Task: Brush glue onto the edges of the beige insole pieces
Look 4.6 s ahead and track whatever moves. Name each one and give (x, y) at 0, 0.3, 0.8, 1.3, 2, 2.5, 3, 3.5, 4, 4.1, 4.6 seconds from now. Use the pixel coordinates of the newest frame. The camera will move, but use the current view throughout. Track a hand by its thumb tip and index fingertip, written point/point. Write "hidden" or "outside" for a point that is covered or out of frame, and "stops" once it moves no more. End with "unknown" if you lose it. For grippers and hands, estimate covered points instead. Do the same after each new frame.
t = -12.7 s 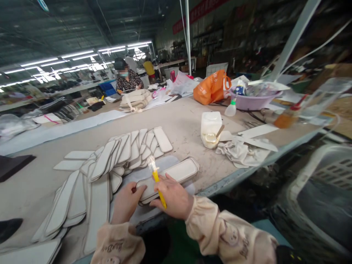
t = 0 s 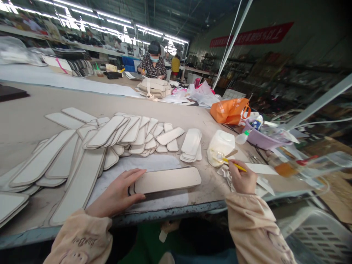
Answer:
yellow-handled glue brush: (233, 164) (245, 169) (169, 178) (181, 174) (215, 173) (168, 182) (207, 176) (226, 174) (171, 183) (172, 182) (187, 178)
left hand: (144, 192)/(147, 171) (144, 197)/(146, 167) (145, 197)/(141, 161) (145, 197)/(143, 160) (145, 194)/(144, 161) (146, 199)/(145, 162) (146, 194)/(144, 162) (146, 194)/(145, 162) (146, 198)/(145, 163) stops
right hand: (232, 163)/(231, 161) (245, 166)/(238, 164) (170, 173)/(168, 175) (182, 167)/(179, 171) (217, 168)/(212, 175) (171, 173)/(167, 178) (207, 169)/(203, 181) (228, 169)/(222, 173) (173, 177)/(168, 182) (176, 176)/(172, 185) (191, 172)/(185, 175)

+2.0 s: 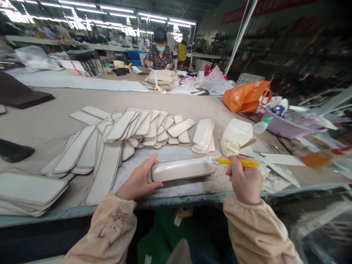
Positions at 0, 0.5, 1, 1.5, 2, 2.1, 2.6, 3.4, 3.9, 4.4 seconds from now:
yellow-handled glue brush: (232, 162) (184, 171) (223, 165) (244, 164) (186, 171) (188, 170) (202, 167) (229, 163) (277, 159) (289, 159)
left hand: (162, 182)/(159, 152) (163, 186)/(159, 152) (162, 181)/(159, 152) (163, 182)/(159, 153) (163, 186)/(160, 153) (163, 185)/(160, 154) (164, 185)/(160, 153) (164, 183)/(160, 153) (162, 174)/(159, 152) (210, 141)/(207, 136)
right hand: (234, 156)/(229, 164) (186, 162)/(182, 167) (224, 158)/(219, 170) (247, 157)/(239, 162) (188, 166)/(183, 171) (191, 165)/(187, 174) (207, 160)/(200, 164) (230, 157)/(224, 167) (287, 154)/(278, 159) (307, 158)/(298, 159)

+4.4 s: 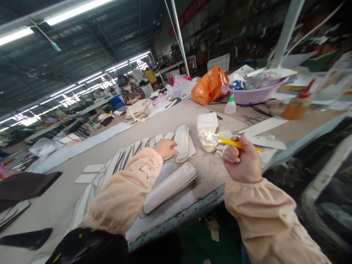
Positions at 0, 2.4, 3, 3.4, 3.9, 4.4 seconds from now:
yellow-handled glue brush: (230, 142) (222, 145) (200, 155) (194, 155) (192, 162) (192, 165)
right hand: (242, 134)/(235, 139) (226, 139)/(223, 142) (191, 160)/(197, 152) (184, 160)/(191, 154) (187, 168)/(188, 160) (186, 170)/(188, 164)

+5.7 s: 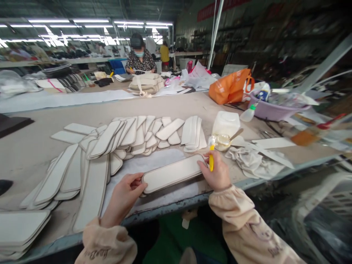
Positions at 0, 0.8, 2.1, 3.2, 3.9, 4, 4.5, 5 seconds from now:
yellow-handled glue brush: (211, 158) (211, 156) (205, 164) stops
beige insole piece: (174, 175) (176, 173) (168, 166) (161, 166) (170, 166) (165, 166) (160, 166) (167, 167)
single white insole strip: (174, 173) (175, 173) (162, 168) (158, 168) (164, 169) (160, 169) (158, 167) (161, 170)
left hand: (147, 183)/(144, 175) (145, 184)/(142, 175) (132, 163)/(131, 157) (128, 164)/(129, 156) (129, 164)/(129, 158) (129, 164)/(129, 158) (129, 165)/(130, 157) (130, 165)/(128, 159)
right hand: (201, 162)/(206, 155) (199, 161)/(206, 154) (189, 167)/(200, 160) stops

